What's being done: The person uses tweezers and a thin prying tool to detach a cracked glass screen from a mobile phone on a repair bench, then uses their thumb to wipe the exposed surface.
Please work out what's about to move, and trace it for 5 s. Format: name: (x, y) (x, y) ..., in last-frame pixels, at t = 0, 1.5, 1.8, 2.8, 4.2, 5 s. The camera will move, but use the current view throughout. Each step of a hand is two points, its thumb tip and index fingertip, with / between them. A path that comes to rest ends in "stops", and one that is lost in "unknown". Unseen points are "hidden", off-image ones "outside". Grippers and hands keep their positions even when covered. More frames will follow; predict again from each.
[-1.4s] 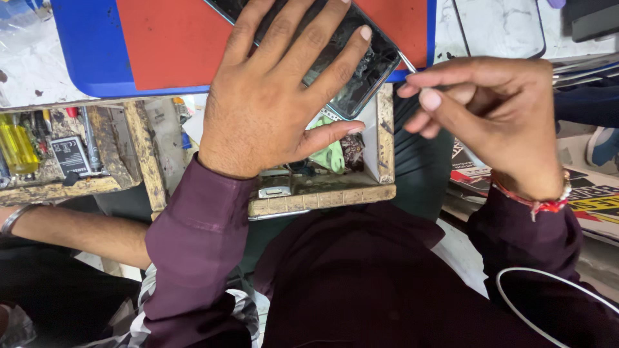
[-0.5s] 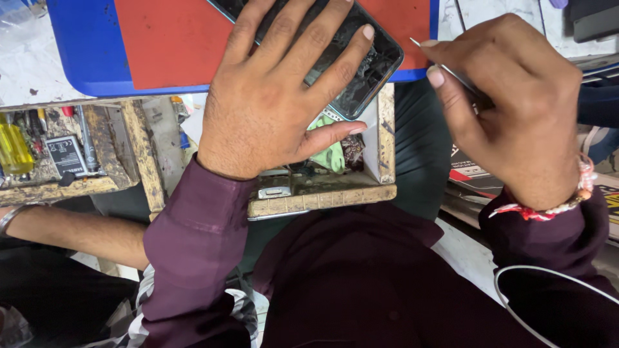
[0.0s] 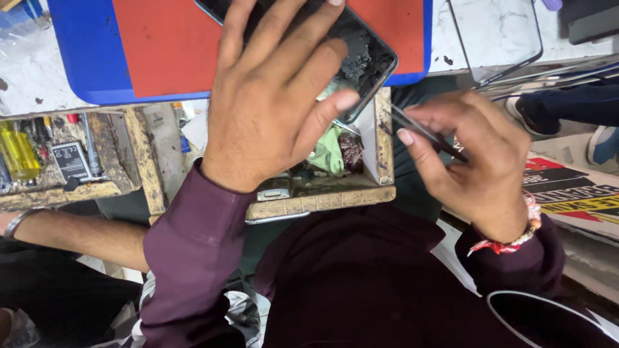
metal tweezers: (440, 143) (427, 171) (380, 182) (438, 111) (442, 79) (452, 70)
left hand: (356, 95)/(332, 50) (341, 183)/(332, 168) (348, 189)/(344, 176) (352, 135)/(339, 87) (356, 135)/(347, 89) (349, 137)/(343, 93)
right hand: (406, 126)/(419, 112) (404, 177)/(414, 162) (384, 187)/(394, 176) (401, 106)/(397, 83) (391, 89)/(405, 79) (393, 88)/(405, 78)

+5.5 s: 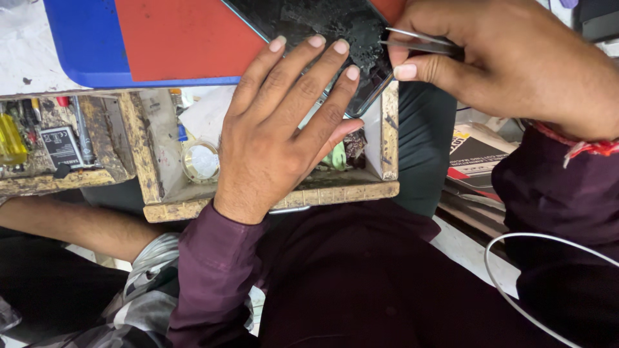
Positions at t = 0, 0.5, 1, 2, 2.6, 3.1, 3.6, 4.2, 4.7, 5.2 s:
metal tweezers: (447, 47) (454, 52) (473, 30) (456, 45) (444, 37) (451, 32) (456, 38) (444, 34) (447, 34) (456, 33)
right hand: (398, 73)/(401, 51) (402, 67)/(419, 53) (430, 33)/(439, 54) (414, 65)/(423, 44) (396, 67)/(421, 46) (406, 51)/(402, 27) (410, 54)/(419, 46) (406, 67)/(432, 49) (405, 56)/(419, 31) (408, 51)/(422, 42)

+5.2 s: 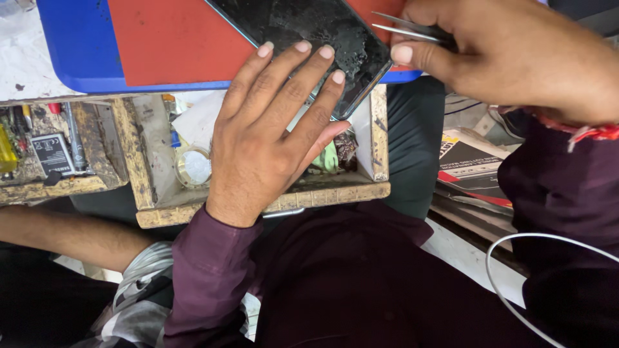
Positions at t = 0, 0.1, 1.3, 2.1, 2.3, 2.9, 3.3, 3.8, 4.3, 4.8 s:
metal tweezers: (440, 38) (442, 39) (445, 74) (395, 42) (411, 44) (459, 52) (436, 48) (438, 51) (434, 37) (428, 28)
right hand: (396, 55)/(408, 47) (400, 55)/(414, 59) (413, 74)/(437, 75) (395, 55)/(405, 38) (388, 54)/(409, 43) (424, 46)/(451, 63) (390, 47)/(410, 43) (390, 48)/(401, 42) (392, 34)/(388, 13) (380, 41)/(381, 12)

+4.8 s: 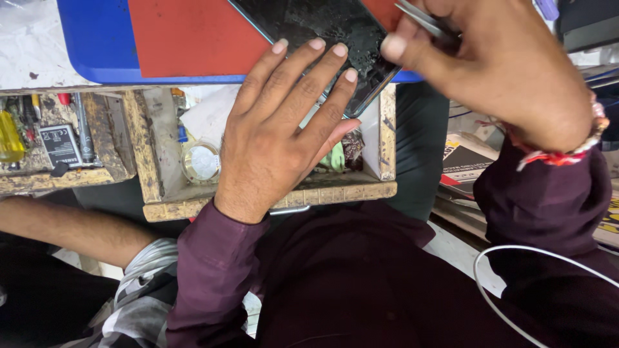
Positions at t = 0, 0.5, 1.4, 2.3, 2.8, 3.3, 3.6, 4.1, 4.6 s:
smartphone with cracked screen: (316, 30) (316, 32) (317, 28) (308, 23) (321, 18) (323, 23) (332, 28) (335, 23) (326, 18)
metal tweezers: (443, 31) (443, 35) (444, 34) (513, 82) (557, 174) (530, 112) (508, 57) (525, 24) (520, 24)
left hand: (350, 127)/(346, 80) (351, 129)/(348, 82) (360, 129)/(355, 80) (358, 132)/(351, 89) (364, 158)/(375, 41) (373, 101)/outside (359, 99)/outside (361, 79)/outside (364, 78)/outside
right hand: (396, 42)/(397, 14) (398, 41)/(400, 25) (399, 34)/(428, 46) (495, 86)/(509, 73) (510, 159)/(479, 98) (500, 67)/(506, 49) (459, 17)/outside outside outside

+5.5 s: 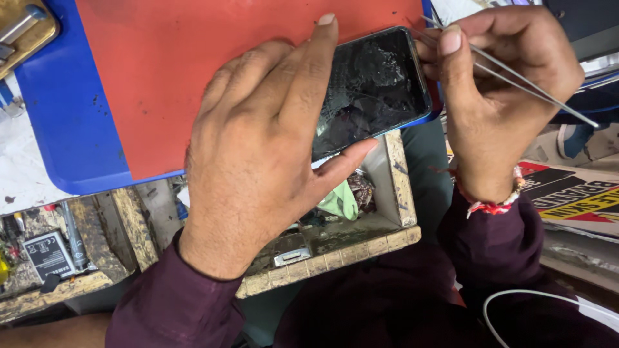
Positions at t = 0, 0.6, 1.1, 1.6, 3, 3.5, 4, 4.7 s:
metal tweezers: (511, 76) (503, 82) (499, 83) (507, 59) (509, 44) (524, 48) (513, 65) (506, 54)
left hand: (371, 143)/(325, 13) (374, 146)/(327, 24) (374, 146)/(328, 25) (370, 147)/(333, 32) (366, 144)/(334, 39) (370, 144)/(334, 38) (372, 141)/(332, 37) (369, 143)/(338, 39)
right hand: (457, 40)/(466, 37) (457, 45)/(466, 45) (448, 42)/(461, 47) (445, 41)/(453, 42) (441, 34)/(441, 32) (459, 28)/(454, 29) (458, 40)/(455, 39) (436, 41)/(440, 37)

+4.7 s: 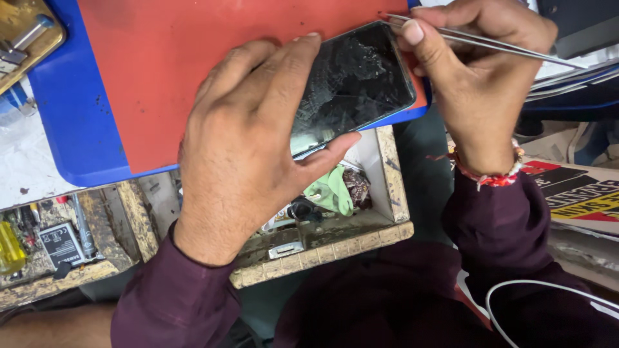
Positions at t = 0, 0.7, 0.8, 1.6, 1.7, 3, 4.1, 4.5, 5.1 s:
metal tweezers: (486, 43) (489, 44) (490, 40) (491, 33) (490, 34) (477, 56) (461, 62) (423, 18) (393, 27)
right hand: (417, 33)/(421, 30) (424, 28)/(423, 30) (423, 30)/(423, 26) (417, 14)/(415, 6) (417, 17)/(416, 6) (411, 44)/(410, 29) (434, 37)/(400, 40) (431, 26)/(421, 23) (427, 34)/(419, 33)

